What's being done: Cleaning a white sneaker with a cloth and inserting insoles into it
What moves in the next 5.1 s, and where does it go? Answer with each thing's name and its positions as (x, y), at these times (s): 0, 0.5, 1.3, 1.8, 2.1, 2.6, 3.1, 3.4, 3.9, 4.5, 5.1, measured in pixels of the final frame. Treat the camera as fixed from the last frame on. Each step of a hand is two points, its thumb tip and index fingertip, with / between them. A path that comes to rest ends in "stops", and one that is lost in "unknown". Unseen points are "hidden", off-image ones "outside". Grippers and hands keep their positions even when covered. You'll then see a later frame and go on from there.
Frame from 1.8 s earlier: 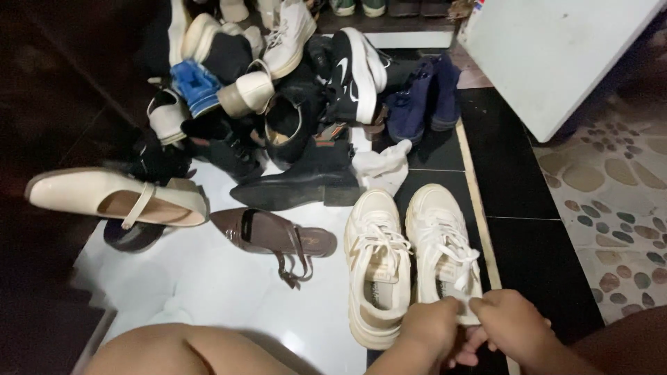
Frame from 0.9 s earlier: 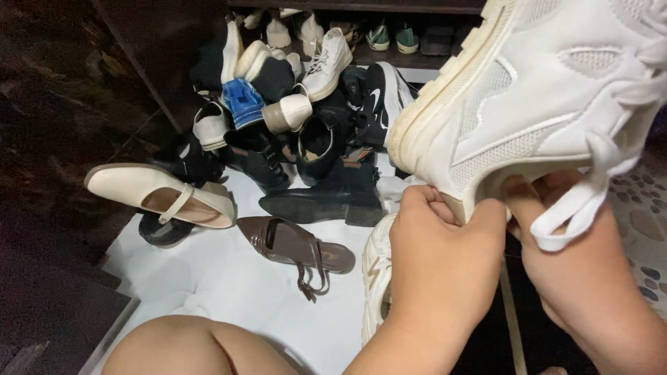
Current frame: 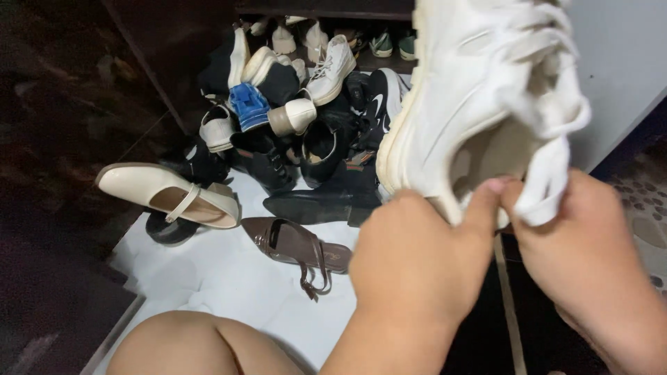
white sneaker: (485, 104) (462, 101) (485, 86) (479, 89) (481, 93) (460, 199) (461, 244) (452, 244) (474, 251) (467, 263) (471, 268)
thin white ribbed insole: hidden hidden (478, 180) (487, 169) (500, 173) (491, 234) (490, 280) (492, 282) (532, 296) (353, 251) (336, 242)
cream insole with yellow underside: hidden hidden hidden hidden (467, 148) hidden hidden hidden hidden (469, 272) (499, 257)
left hand: (482, 184)/(425, 214) (465, 213)/(445, 207) (461, 176)/(454, 172) (464, 178)/(458, 174) (479, 186)/(485, 187) (470, 225)/(468, 227) (476, 273)/(475, 277) (484, 281)/(484, 285) (511, 294)/(515, 292) (295, 261)/(288, 270) (329, 305)/(320, 300)
right hand: (499, 188)/(496, 182) (489, 199)/(488, 188) (525, 184)/(517, 163) (525, 172)/(509, 157) (526, 164)/(507, 161) (526, 237)/(522, 248) (500, 299)/(508, 308) (490, 307)/(502, 322) (504, 309)/(507, 313) (475, 288)/(484, 263) (520, 256)/(514, 251)

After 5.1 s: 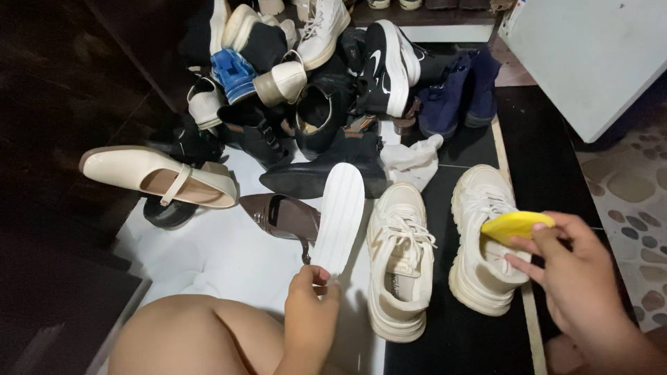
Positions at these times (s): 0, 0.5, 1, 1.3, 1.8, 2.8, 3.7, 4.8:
white sneaker: (485, 240) (489, 266) (480, 291) (503, 270) (471, 298) (477, 231) (463, 186) (443, 192)
thin white ribbed insole: (340, 219) (339, 223) (302, 167) (298, 177) (300, 174) (374, 262) (373, 227) (227, 235)
cream insole with yellow underside: (516, 226) (524, 234) (516, 254) (560, 198) (520, 276) (515, 166) (566, 161) (379, 134)
left hand: (335, 284)/(326, 279) (332, 276)/(326, 284) (299, 241)/(307, 240) (285, 239)/(293, 231) (298, 259)/(303, 240) (451, 247)/(476, 243) (432, 192)/(443, 187) (289, 173)/(304, 163)
right hand: (539, 225)/(533, 218) (569, 225)/(561, 218) (561, 228)/(558, 216) (597, 195)/(579, 196) (565, 267)/(564, 254) (562, 142)/(551, 135) outside (386, 182)/(380, 177)

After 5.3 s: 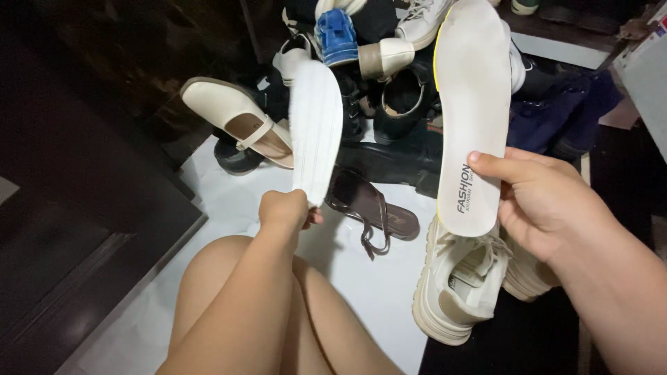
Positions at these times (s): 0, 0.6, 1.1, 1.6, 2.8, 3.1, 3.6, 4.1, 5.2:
white sneaker: (459, 276) (459, 276) (459, 276) (459, 276) (501, 237) (496, 240) (498, 232) (506, 208) (593, 226)
thin white ribbed insole: (316, 133) (306, 179) stops
cream insole with yellow underside: (472, 117) (451, 173) (409, 153) (407, 176) (444, 184) stops
left hand: (301, 201)/(313, 205) (389, 77)/(392, 103) (357, 65)/(370, 86) (389, 208)/(389, 203) (459, 295)/(455, 282) (455, 341)/(453, 331) (460, 347)/(452, 326) (450, 318)/(440, 301) (470, 331)/(491, 310)
right hand: (475, 156)/(467, 155) (453, 213)/(437, 207) (431, 240)/(420, 237) (499, 266)/(496, 255) (467, 273)/(472, 266) (482, 243)/(494, 240) (489, 245)/(494, 238) (514, 247)/(515, 233) (533, 236)/(545, 220)

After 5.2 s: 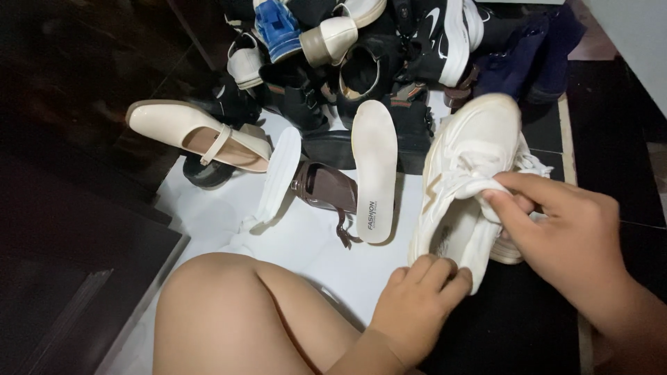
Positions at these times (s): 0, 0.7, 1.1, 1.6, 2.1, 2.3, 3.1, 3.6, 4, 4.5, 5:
white sneaker: (467, 187) (420, 224) (429, 225) (429, 203) (421, 211) (424, 205) (435, 211) (431, 208) (432, 207) (431, 214) (428, 217)
left hand: (450, 301)/(467, 276) (442, 315)/(452, 305) (432, 306)/(450, 292) (393, 266)/(405, 256) (408, 249)/(364, 235) (412, 252)/(371, 229) (405, 246)/(380, 238) (383, 229)/(377, 234) (390, 233)/(377, 238) (401, 242)/(381, 243) (401, 253)/(376, 239)
right hand: (493, 195)/(503, 176) (447, 233)/(449, 215) (442, 285)/(412, 264) (417, 257)/(383, 227) (403, 240)/(397, 235) (408, 243)/(406, 240) (416, 242)/(409, 233) (408, 275)/(426, 265) (424, 265)/(427, 263) (422, 265)/(427, 267) (433, 272)/(423, 262)

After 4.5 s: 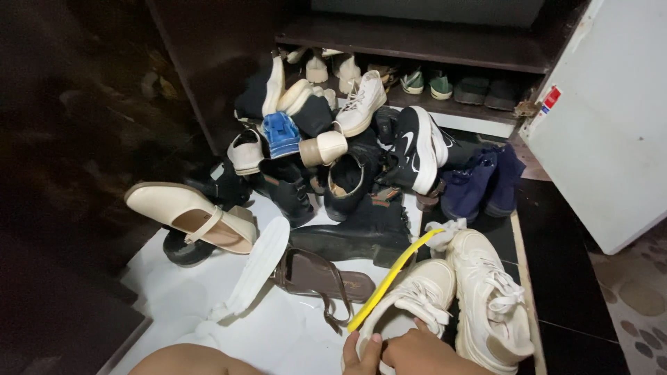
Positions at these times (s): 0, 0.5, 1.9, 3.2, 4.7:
white sneaker: (490, 300) (490, 300) (490, 300) (490, 300) (481, 278)
white sneaker: (406, 310) (404, 315) (519, 126) (428, 340) (428, 340)
thin white ribbed insole: (257, 267) (257, 267) (257, 267) (260, 260) (614, 295)
left hand: (376, 337)/(355, 336) (376, 350)/(351, 332) (499, 251)/(426, 191) (267, 311)/(224, 284) (503, 329)/(503, 320)
right hand: (398, 369)/(403, 372) outside/(399, 366) (509, 188)/(516, 155) (482, 361)/(478, 354) (615, 305)/(608, 309)

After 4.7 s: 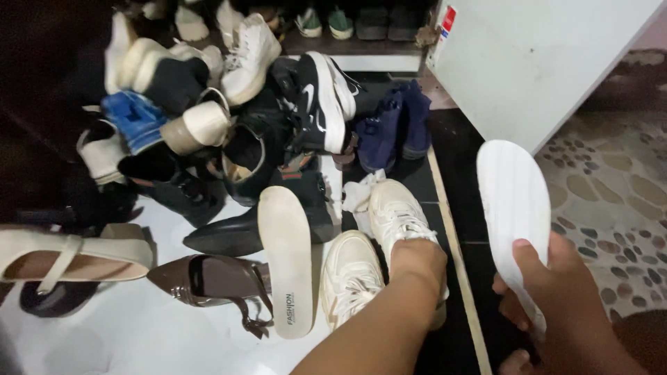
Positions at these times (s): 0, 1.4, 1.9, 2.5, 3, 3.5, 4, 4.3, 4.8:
white sneaker: (404, 234) (281, 348) (256, 371) outside outside outside (269, 364) outside outside
thin white ribbed insole: (518, 229) (488, 205) (470, 253) (484, 266) (526, 294) (475, 272) (454, 246) (492, 257) (499, 248)
left hand: (430, 281)/(430, 270) (282, 161)/(271, 155) (318, 230)/(323, 216) (336, 225)/(334, 218) (415, 253)/(406, 227) (402, 259)/(408, 222) (413, 230)/(399, 222) (413, 229)/(395, 223) (475, 232)/(459, 225)
right hand: (520, 239)/(515, 240) (541, 191)/(516, 174) (477, 244)/(470, 246) (458, 243)/(458, 238) (434, 252)/(435, 216) (485, 304)/(461, 212) (446, 261)/(445, 219) (504, 289)/(529, 188) (473, 238)/(474, 208)

